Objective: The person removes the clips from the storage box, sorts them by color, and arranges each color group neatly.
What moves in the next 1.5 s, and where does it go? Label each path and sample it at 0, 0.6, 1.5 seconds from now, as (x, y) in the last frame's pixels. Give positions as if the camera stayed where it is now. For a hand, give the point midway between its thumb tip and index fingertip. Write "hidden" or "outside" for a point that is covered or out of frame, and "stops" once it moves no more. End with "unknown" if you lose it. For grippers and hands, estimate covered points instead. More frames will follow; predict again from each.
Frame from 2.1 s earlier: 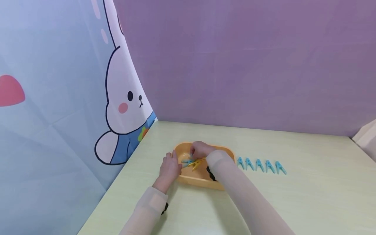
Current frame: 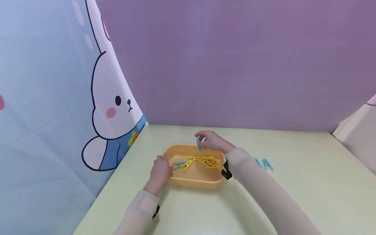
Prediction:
blue clothespin: hidden (209, 142) (219, 141)

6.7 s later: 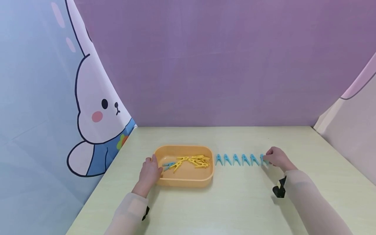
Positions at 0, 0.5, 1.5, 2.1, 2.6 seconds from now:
right hand: (265, 158) (258, 147) (237, 138) (227, 136) (219, 133)

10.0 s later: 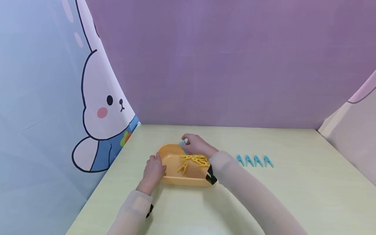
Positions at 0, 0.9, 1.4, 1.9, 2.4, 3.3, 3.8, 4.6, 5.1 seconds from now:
blue clothespin: (184, 146) (199, 141) (207, 138) (215, 137) (225, 135) (242, 136) (251, 138) (262, 139) (267, 142)
right hand: (179, 144) (195, 137) (203, 135) (212, 132) (222, 131) (240, 132) (250, 134) (262, 142) (266, 144)

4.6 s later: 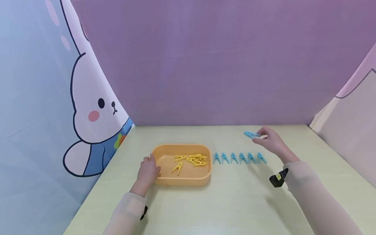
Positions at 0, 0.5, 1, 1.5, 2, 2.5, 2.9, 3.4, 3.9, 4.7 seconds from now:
blue clothespin: (253, 135) (258, 137) (263, 137) (268, 140) (274, 152) (272, 155) stops
right hand: (254, 137) (258, 139) (263, 139) (268, 143) (274, 156) (274, 161) (273, 163) (273, 163) (272, 163) (272, 155)

